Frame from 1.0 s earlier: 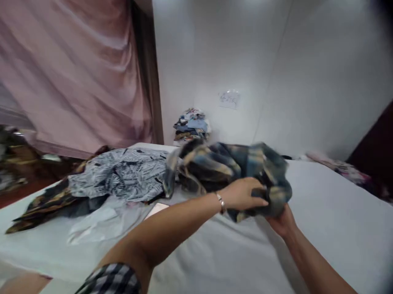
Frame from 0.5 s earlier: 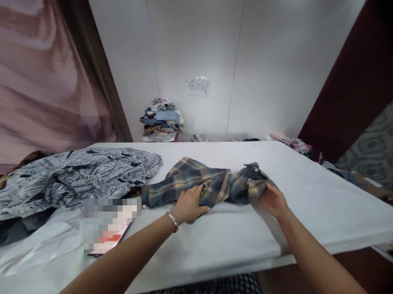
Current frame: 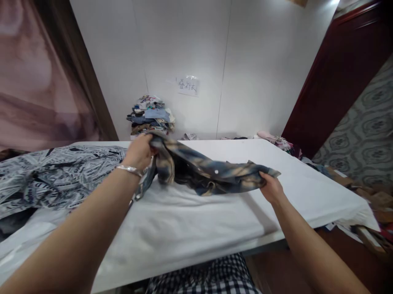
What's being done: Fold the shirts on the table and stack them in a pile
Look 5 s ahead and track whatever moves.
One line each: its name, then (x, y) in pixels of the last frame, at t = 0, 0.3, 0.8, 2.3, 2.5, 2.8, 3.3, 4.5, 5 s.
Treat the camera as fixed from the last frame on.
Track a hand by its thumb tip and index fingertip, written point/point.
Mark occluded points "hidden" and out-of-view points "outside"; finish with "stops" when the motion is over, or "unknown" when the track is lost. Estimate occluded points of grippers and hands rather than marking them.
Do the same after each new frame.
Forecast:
blue and tan plaid shirt: (206, 174) (212, 148) (225, 154) (223, 171) (223, 171) (218, 176) (216, 181) (208, 181) (209, 175)
left hand: (155, 133)/(158, 133) (129, 84)/(126, 74) (218, 113)/(217, 111) (176, 176)/(182, 174) (174, 185)/(180, 185) (171, 198)/(178, 198) unknown
right hand: (259, 171)/(257, 166) (290, 158)/(292, 146) (265, 152)/(266, 148) (226, 201)/(219, 202) (284, 202)/(283, 210) (300, 207)/(300, 217) (276, 178)/(278, 186) unknown

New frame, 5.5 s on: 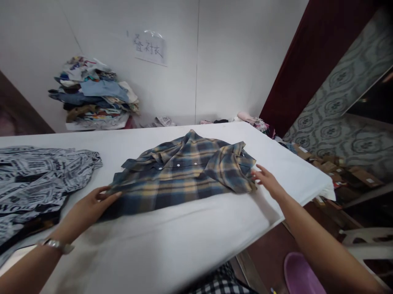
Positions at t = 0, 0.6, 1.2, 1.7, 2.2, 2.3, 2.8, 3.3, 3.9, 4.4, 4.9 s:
blue and tan plaid shirt: (184, 176) (187, 173) (189, 170) (185, 174) (186, 172) (186, 171) (182, 171) (191, 166) (188, 168) (191, 167) (189, 185)
left hand: (121, 191)/(113, 189) (125, 192)/(124, 188) (121, 187)/(121, 184) (118, 186)/(118, 187) (130, 182)/(129, 179) (133, 181)/(132, 178) (166, 180)/(162, 178) unknown
right hand: (251, 170)/(253, 164) (246, 164)/(245, 162) (245, 169)/(244, 165) (247, 163)/(245, 160) (237, 131)/(238, 128) (236, 129)/(236, 125) (238, 165)/(234, 158) (247, 172)/(242, 170) (249, 174)/(244, 173) (242, 180)/(231, 173) (257, 199)/(241, 190)

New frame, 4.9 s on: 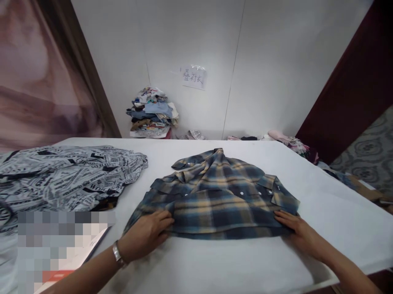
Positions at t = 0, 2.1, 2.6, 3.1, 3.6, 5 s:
blue and tan plaid shirt: (215, 198) (212, 207) (208, 200) (206, 206) (207, 203) (204, 199)
left hand: (168, 231)/(175, 225) (191, 175)/(190, 169) (172, 148)/(174, 142) (170, 161)/(171, 159) (171, 156)/(169, 157) (166, 152)/(171, 149)
right hand: (294, 236)/(272, 219) (250, 151)/(252, 150) (262, 123)/(263, 120) (235, 149)/(231, 145) (246, 159)/(245, 159) unknown

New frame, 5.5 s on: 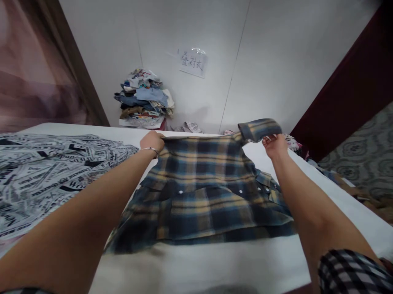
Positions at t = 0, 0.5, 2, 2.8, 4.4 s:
blue and tan plaid shirt: (203, 196) (207, 207) (197, 206) (202, 214) (202, 200)
left hand: (162, 143)/(166, 140) (154, 190)/(163, 189) (159, 169)/(152, 166) (250, 234)/(247, 227) (160, 173)/(160, 166)
right hand: (269, 131)/(265, 131) (310, 186)/(302, 186) (258, 167)/(256, 166) (273, 243)/(265, 215) (250, 171)/(244, 166)

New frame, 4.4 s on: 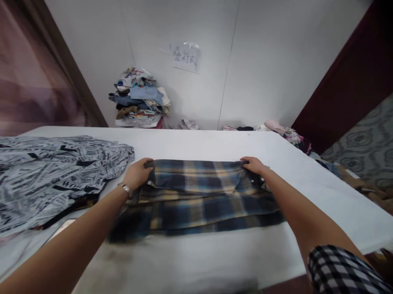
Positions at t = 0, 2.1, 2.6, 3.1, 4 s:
blue and tan plaid shirt: (196, 196) (229, 200) (236, 200) (233, 199) (196, 211)
right hand: (245, 166)/(240, 161) (238, 188)/(232, 184) (237, 189)/(231, 185) (236, 191)/(231, 187) (202, 217)/(194, 204)

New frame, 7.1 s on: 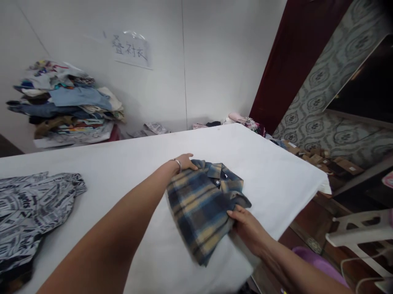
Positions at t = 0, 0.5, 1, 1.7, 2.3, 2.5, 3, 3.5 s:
blue and tan plaid shirt: (206, 206) (187, 192) (189, 234) (190, 237) (190, 235) (191, 236) (180, 210) (179, 219)
left hand: (197, 168)/(194, 154) (142, 240)/(131, 201) (142, 243)/(126, 229) (149, 248)/(140, 232) (145, 249)/(134, 242) (158, 248)/(150, 251) (147, 223)/(137, 221) (155, 242)/(127, 223)
right hand: (227, 211)/(228, 212) (231, 201)/(229, 170) (221, 207)/(218, 189) (220, 207)/(215, 193) (230, 190)/(227, 183) (230, 215)/(227, 194) (213, 191)/(214, 173) (203, 212)/(194, 221)

